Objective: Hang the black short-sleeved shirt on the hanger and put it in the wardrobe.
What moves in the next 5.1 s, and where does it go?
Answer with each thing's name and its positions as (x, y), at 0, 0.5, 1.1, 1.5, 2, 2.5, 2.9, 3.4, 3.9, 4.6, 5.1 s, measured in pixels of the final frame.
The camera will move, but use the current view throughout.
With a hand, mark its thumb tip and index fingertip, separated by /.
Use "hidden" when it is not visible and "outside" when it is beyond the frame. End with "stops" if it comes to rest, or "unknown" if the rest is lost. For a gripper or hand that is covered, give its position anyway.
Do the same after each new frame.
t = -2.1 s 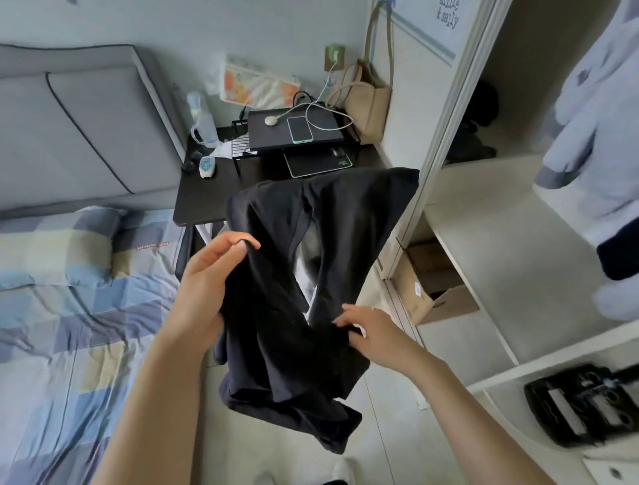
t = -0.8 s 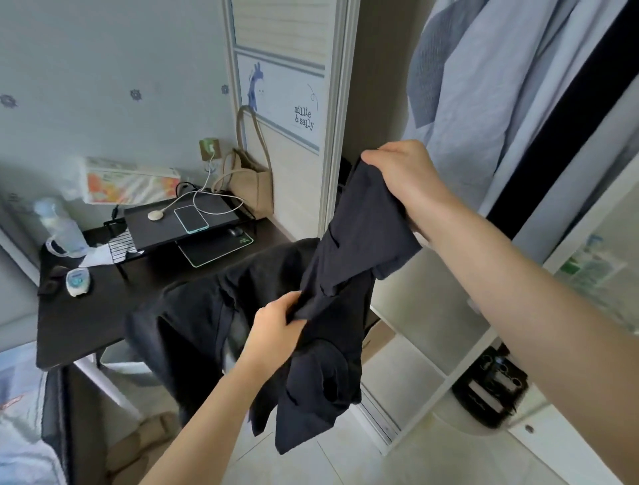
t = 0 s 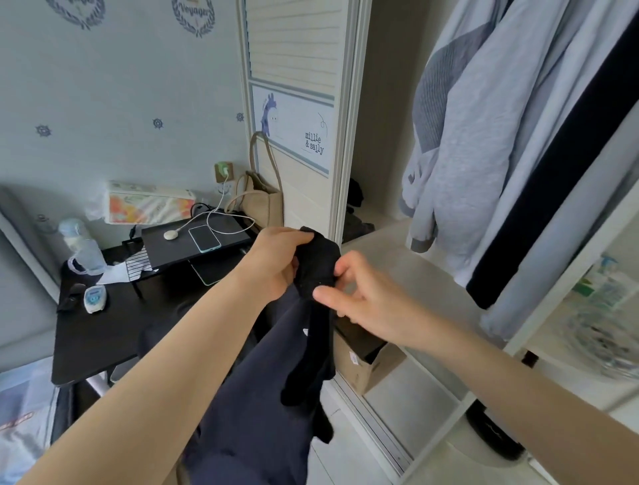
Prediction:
black short-sleeved shirt: (275, 380) (313, 372) (320, 338) (345, 311) (372, 217) (359, 126) (365, 83) (372, 74) (376, 62) (372, 81) (373, 107)
left hand: (311, 240)/(315, 243) (340, 304)/(340, 289) (297, 330)/(296, 313) (310, 232)/(307, 232) (362, 119)/(365, 124) (385, 49)/(385, 54) (383, 12)/(381, 18) (392, 24)/(389, 30) (390, 31)/(386, 37) (391, 26)/(388, 38) (398, 34)/(400, 39)
right hand: (313, 294)/(332, 277) (335, 253)/(334, 243) (373, 217)/(384, 224) (444, 215)/(454, 235) (435, 191)/(443, 195) (407, 25)/(410, 37) outside outside outside outside outside

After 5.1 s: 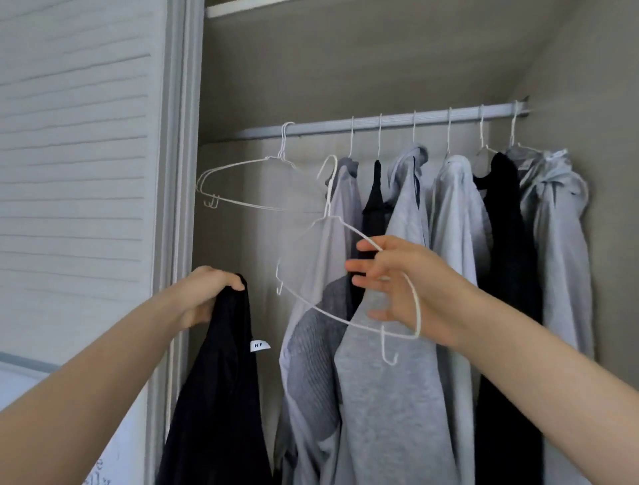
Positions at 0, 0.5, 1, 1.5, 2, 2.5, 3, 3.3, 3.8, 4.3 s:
black short-sleeved shirt: (220, 400) (214, 458) (246, 457) (263, 451) (264, 484) outside outside outside outside outside
white wire hanger: (339, 270) (383, 339) (368, 355) (364, 346) (397, 306) (360, 302) (342, 320) (343, 339) (263, 347) (238, 356)
left hand: (241, 289)/(243, 293) (240, 313)/(219, 329) (288, 305)/(275, 327) (294, 292)/(280, 312) (306, 275)/(311, 288) (276, 271)/(280, 288) (265, 291)/(274, 310) (283, 317)/(279, 334) (192, 323)/(192, 349) (170, 352)/(153, 373)
right hand: (359, 275)/(349, 251) (481, 357)/(424, 307) (436, 381)/(399, 340) (437, 322)/(403, 333) (350, 401)/(321, 379) (296, 463)/(291, 422) (281, 417)/(288, 370) (253, 478)/(260, 439) outside (375, 404)/(364, 392)

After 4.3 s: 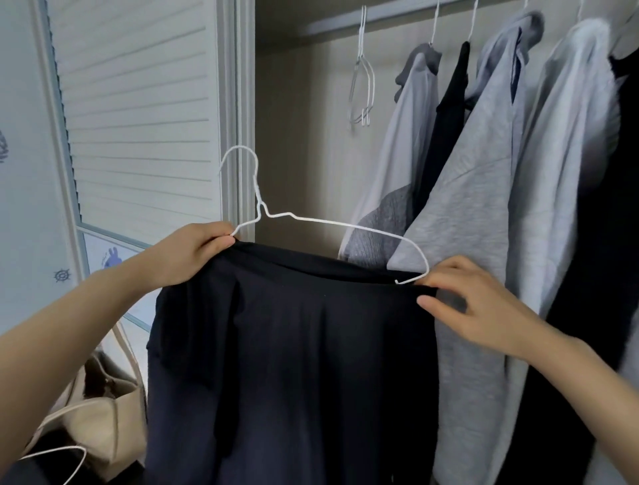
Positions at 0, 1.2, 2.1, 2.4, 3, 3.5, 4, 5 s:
black short-sleeved shirt: (295, 375) (329, 375) (290, 296) (357, 268) (306, 237) (341, 151) (352, 173) (350, 155)
white wire hanger: (290, 240) (337, 235) (304, 171) (353, 123) (334, 52) (370, 21) (392, 60) (388, 35)
left hand: (236, 236)/(225, 253) (245, 217)/(261, 251) (250, 183)/(259, 192) (303, 152)/(310, 145) (335, 183)/(303, 76) (313, 192)/(323, 125) (340, 201)/(349, 172) (273, 285)/(280, 257)
right hand: (418, 299)/(410, 292) (388, 227)/(385, 246) (422, 236)/(410, 243) (463, 138)/(450, 158) (330, 79)/(330, 65) (340, 52)/(356, 45) (367, 92)/(381, 82) (319, 251)/(313, 213)

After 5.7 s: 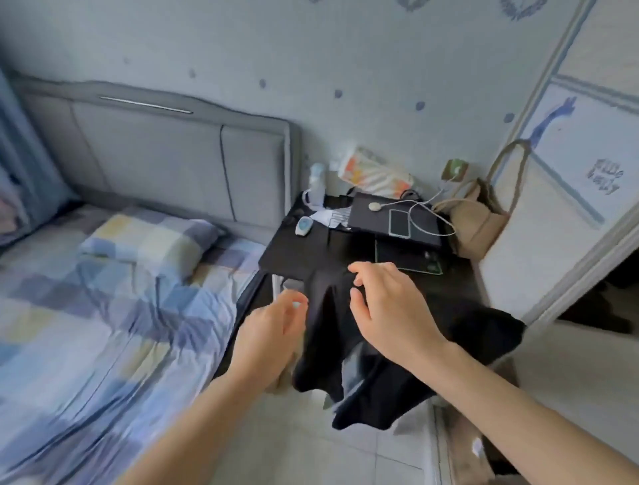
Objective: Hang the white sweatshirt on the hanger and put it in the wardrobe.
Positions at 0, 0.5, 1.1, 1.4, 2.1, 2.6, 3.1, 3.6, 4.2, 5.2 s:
white sweatshirt: hidden outside outside outside outside outside outside outside outside (329, 447)
left hand: (303, 306)/(305, 304) outside outside outside outside outside outside outside outside (305, 311)/(310, 327)
right hand: (357, 288)/(354, 271) outside outside outside outside outside outside outside outside (468, 423)/(473, 386)

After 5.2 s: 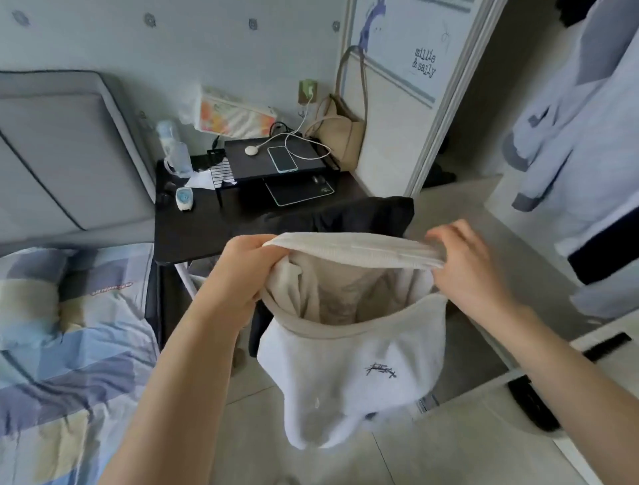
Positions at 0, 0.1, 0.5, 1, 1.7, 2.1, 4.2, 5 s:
white sweatshirt: (349, 345) (337, 343) (352, 331) (475, 292) (531, 190) (524, 132) outside (489, 107)
left hand: (286, 247)/(298, 259) (300, 242)/(303, 254) (331, 247)/(326, 247) (394, 235)/(394, 239) (509, 82)/(512, 104) (515, 27)/(518, 38) outside outside
right hand: (434, 267)/(427, 241) (428, 286)/(435, 279) (497, 278)/(501, 272) (588, 186)/(564, 189) outside (582, 127)/(603, 130) outside outside

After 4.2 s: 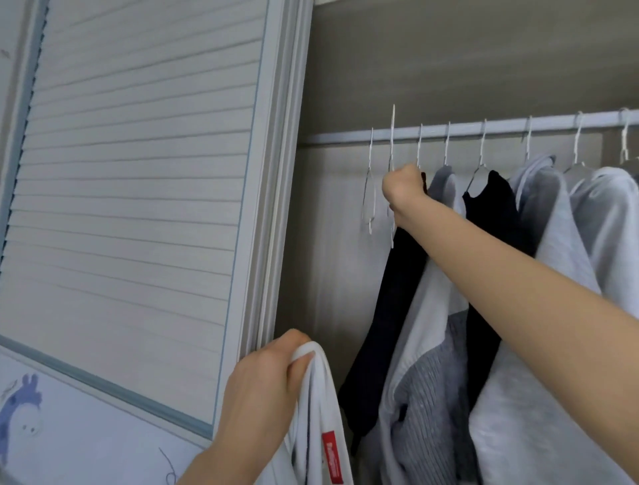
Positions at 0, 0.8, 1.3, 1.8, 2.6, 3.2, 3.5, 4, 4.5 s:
white sweatshirt: (312, 430) outside hidden hidden hidden hidden hidden hidden hidden
left hand: (310, 349)/(318, 353) (341, 452)/(333, 451) outside outside outside outside outside outside unknown

